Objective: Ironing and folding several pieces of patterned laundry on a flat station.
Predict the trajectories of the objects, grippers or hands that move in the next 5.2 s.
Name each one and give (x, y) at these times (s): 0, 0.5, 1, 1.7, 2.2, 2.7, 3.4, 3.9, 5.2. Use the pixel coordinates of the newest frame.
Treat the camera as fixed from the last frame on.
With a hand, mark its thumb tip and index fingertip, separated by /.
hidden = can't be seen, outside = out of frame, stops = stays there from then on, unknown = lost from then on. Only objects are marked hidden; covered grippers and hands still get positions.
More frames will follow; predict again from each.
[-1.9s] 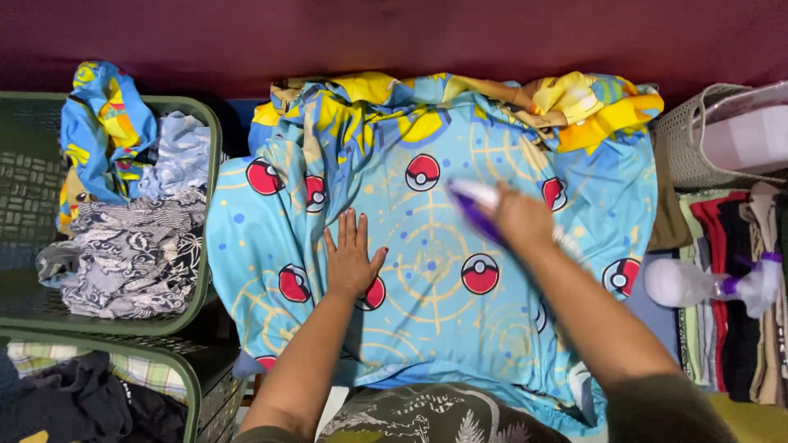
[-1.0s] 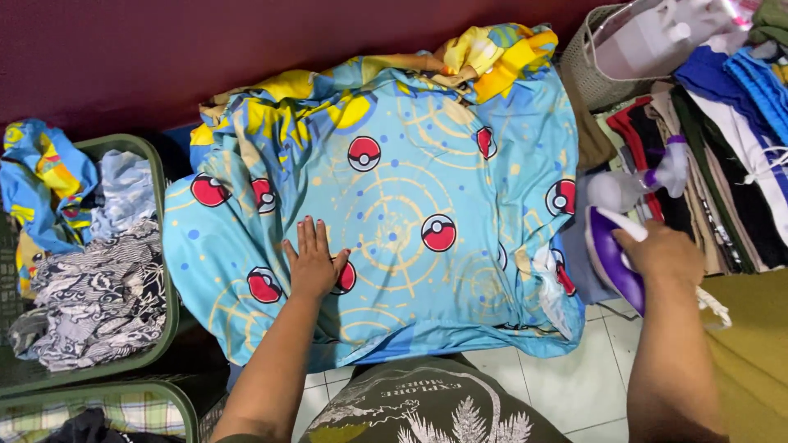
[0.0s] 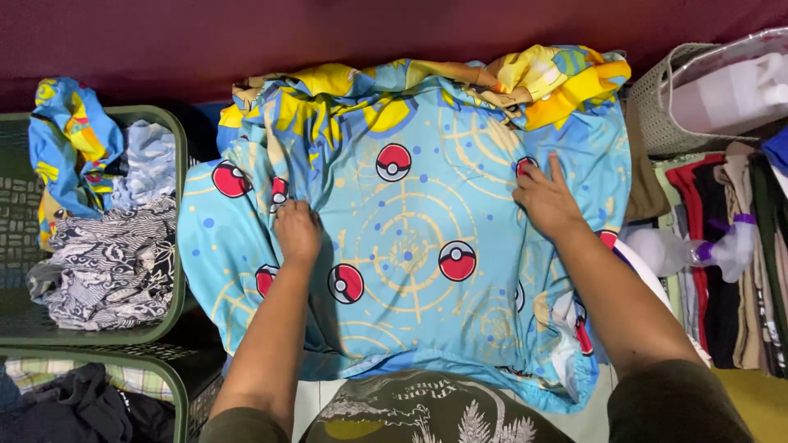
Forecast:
blue and yellow Pokémon sheet: (412, 228) (410, 221) (414, 239) (413, 254) (433, 235) (431, 201) (431, 209) (422, 230) (412, 231)
left hand: (315, 217)/(306, 214) (339, 234)/(308, 224) (336, 245)/(340, 230) (355, 255)/(350, 246) (322, 138)/(320, 133) (292, 106)/(287, 96) (381, 239)/(393, 194) (350, 286)/(353, 281) (429, 328)/(445, 293)
right hand: (528, 201)/(518, 194) (522, 241)/(557, 233) (530, 253)/(533, 243) (524, 223)/(517, 209) (574, 110)/(574, 89) (562, 56)/(564, 49) (499, 196)/(497, 174) (509, 271)/(504, 268) (660, 266)/(701, 267)

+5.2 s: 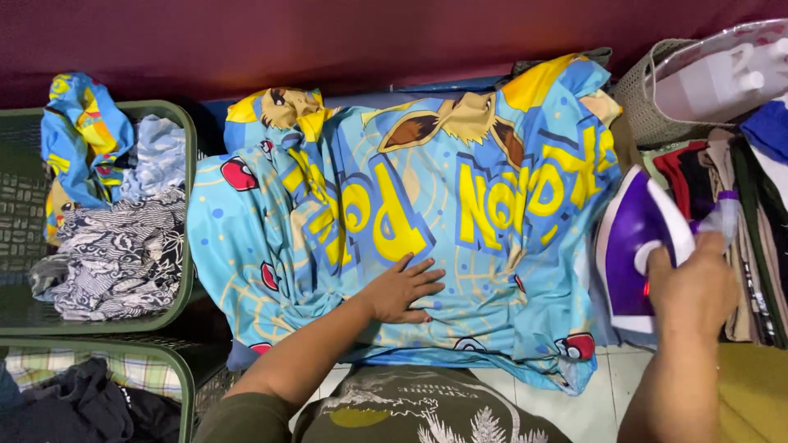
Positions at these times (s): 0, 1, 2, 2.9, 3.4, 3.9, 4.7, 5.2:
blue and yellow Pokémon sheet: (412, 228) (412, 228) (412, 228) (412, 213) (407, 220) (398, 238) (386, 243) (371, 240)
purple and white iron: (640, 250) (444, 123) (433, 209) (479, 184) (517, 204) (546, 221) (490, 133) (465, 143)
left hand: (428, 321)/(442, 286) (414, 328)/(441, 306) (408, 319)/(435, 302) (400, 118)/(395, 79) (366, 159)/(353, 150) (401, 179)/(383, 144) (365, 183)/(362, 173) (297, 169)/(299, 173)
right hand: (648, 251)/(686, 250) (429, 115)/(448, 102) (416, 207)/(427, 186) (468, 158)/(488, 152) (510, 177)/(531, 177) (548, 194)/(568, 197) (482, 113)/(501, 98) (455, 128)/(470, 113)

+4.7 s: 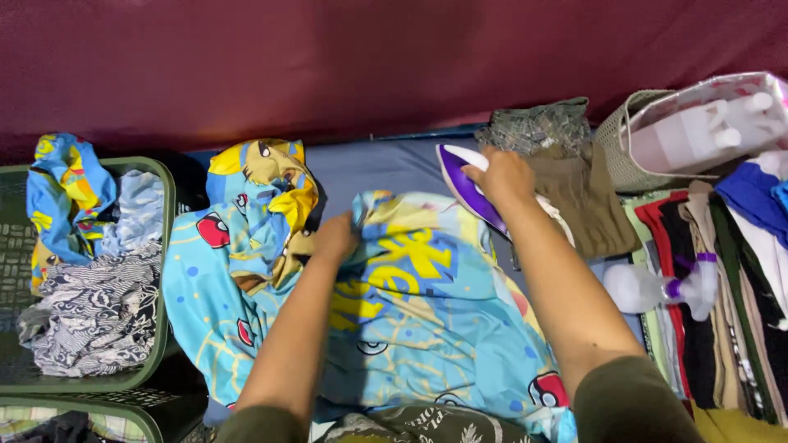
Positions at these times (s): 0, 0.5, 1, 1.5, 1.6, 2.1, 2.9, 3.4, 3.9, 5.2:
blue and yellow Pokémon sheet: (376, 289) (355, 295) (349, 306) (326, 322) (316, 320) (346, 346) (361, 349) (368, 351) (377, 344) (413, 418)
purple and white iron: (474, 187) (450, 194) (480, 200) stops
left hand: (351, 233)/(347, 222) (274, 231)/(278, 233) (205, 222)/(205, 219) (410, 307)/(428, 301) (392, 292)/(403, 286) (348, 299)/(358, 282) (456, 388)/(465, 383) (487, 353)/(496, 344) (470, 368)/(487, 355) (484, 359)/(491, 325)
right hand: (463, 170)/(483, 153) (437, 182)/(453, 166) (455, 316)/(465, 281) (462, 369)/(460, 337) (501, 364)/(497, 335) (509, 375)/(507, 354) (525, 349)/(528, 336) (531, 354)/(530, 346) (542, 341)/(540, 338) (653, 374)/(655, 362)

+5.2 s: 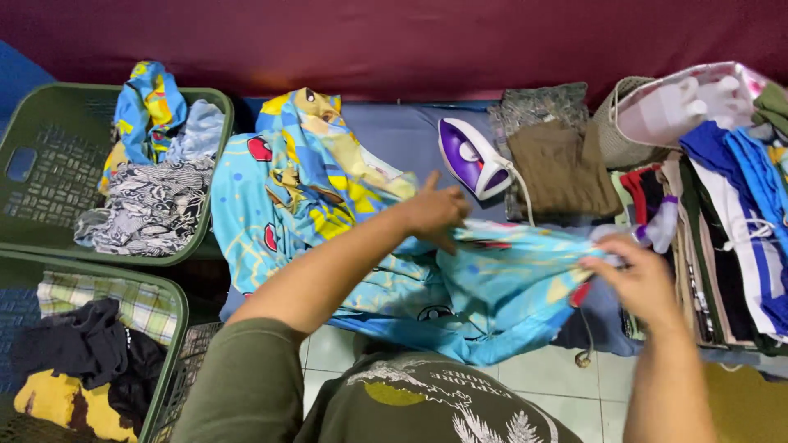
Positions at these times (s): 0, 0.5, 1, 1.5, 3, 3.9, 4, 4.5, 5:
blue and yellow Pokémon sheet: (382, 271) (413, 251) (396, 243) (410, 233) (391, 192) (419, 206) (411, 202) (391, 225) (391, 225)
left hand: (449, 255)/(460, 231) (313, 159)/(311, 148) (268, 71)/(258, 60) (301, 75)/(296, 59) (354, 145)/(338, 64) (407, 130)/(407, 120) (411, 112)/(410, 105) (397, 158)/(406, 139) (412, 144)/(420, 133)
right hand: (585, 265)/(589, 259) (647, 283)/(660, 284) (615, 299)/(616, 299) (636, 292)/(649, 284) outside (639, 47)/(655, 1) (588, 65)/(604, 15) (525, 156)/(518, 146) (497, 160)/(499, 108)

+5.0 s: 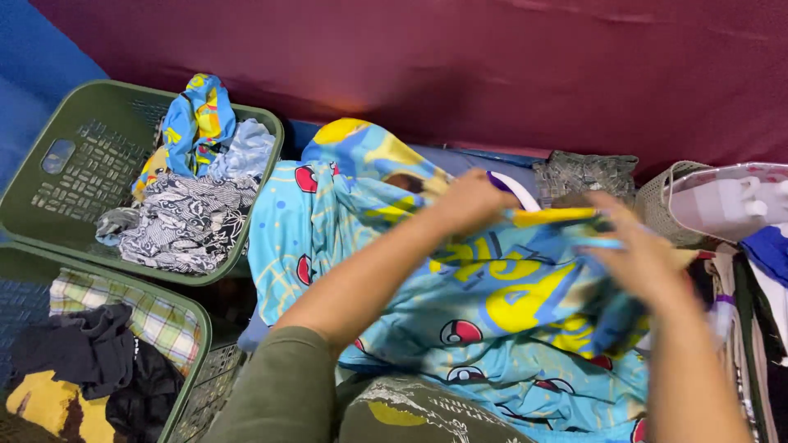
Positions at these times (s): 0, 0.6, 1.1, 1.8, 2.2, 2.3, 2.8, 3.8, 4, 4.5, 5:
blue and yellow Pokémon sheet: (462, 293) (453, 295) (490, 278) (448, 300) (437, 295) (436, 296) (449, 284) (474, 273) (467, 291) (460, 296) (460, 302)
left hand: (497, 217)/(507, 208) (429, 215)/(434, 206) (427, 167)/(432, 154) (424, 273)/(431, 262) (360, 271)/(355, 248) (376, 260)/(372, 226) (436, 186)/(428, 131) (346, 124)/(335, 120) (424, 225)/(409, 223) (428, 247)/(427, 230) (401, 255)/(395, 236)
right hand: (587, 253)/(596, 203) (626, 286)/(614, 264) (720, 226)/(720, 223) (504, 283)/(503, 240) (489, 255)/(488, 249) (496, 249)/(494, 244) (544, 221)/(541, 212) (705, 202)/(710, 207) (523, 248)/(527, 232) (453, 266)/(448, 253) (417, 265)/(431, 251)

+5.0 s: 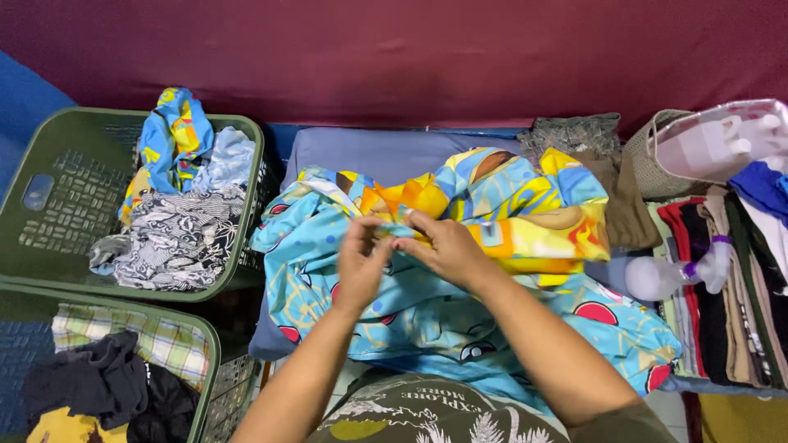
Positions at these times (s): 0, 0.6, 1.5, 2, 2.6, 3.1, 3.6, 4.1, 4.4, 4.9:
blue and yellow Pokémon sheet: (449, 277) (414, 279) (429, 293) (452, 293) (475, 346) (432, 300) (438, 293) (451, 361) (497, 407) (518, 415)
left hand: (387, 239)/(379, 222) (174, 194)/(157, 198) (208, 162)/(208, 158) (318, 179)/(330, 164) (366, 303)/(353, 252) (381, 292)/(375, 246) (408, 275)/(410, 274) (478, 428)/(484, 423) (530, 416)/(539, 417) (514, 358)/(517, 357)
right hand: (402, 246)/(415, 232) (590, 253)/(586, 244) (695, 197)/(687, 189) (726, 201)/(752, 178) outside (507, 299)/(513, 272) (476, 311)/(486, 273) (524, 431)/(511, 417) (531, 424)/(515, 417) (569, 383)/(552, 351)

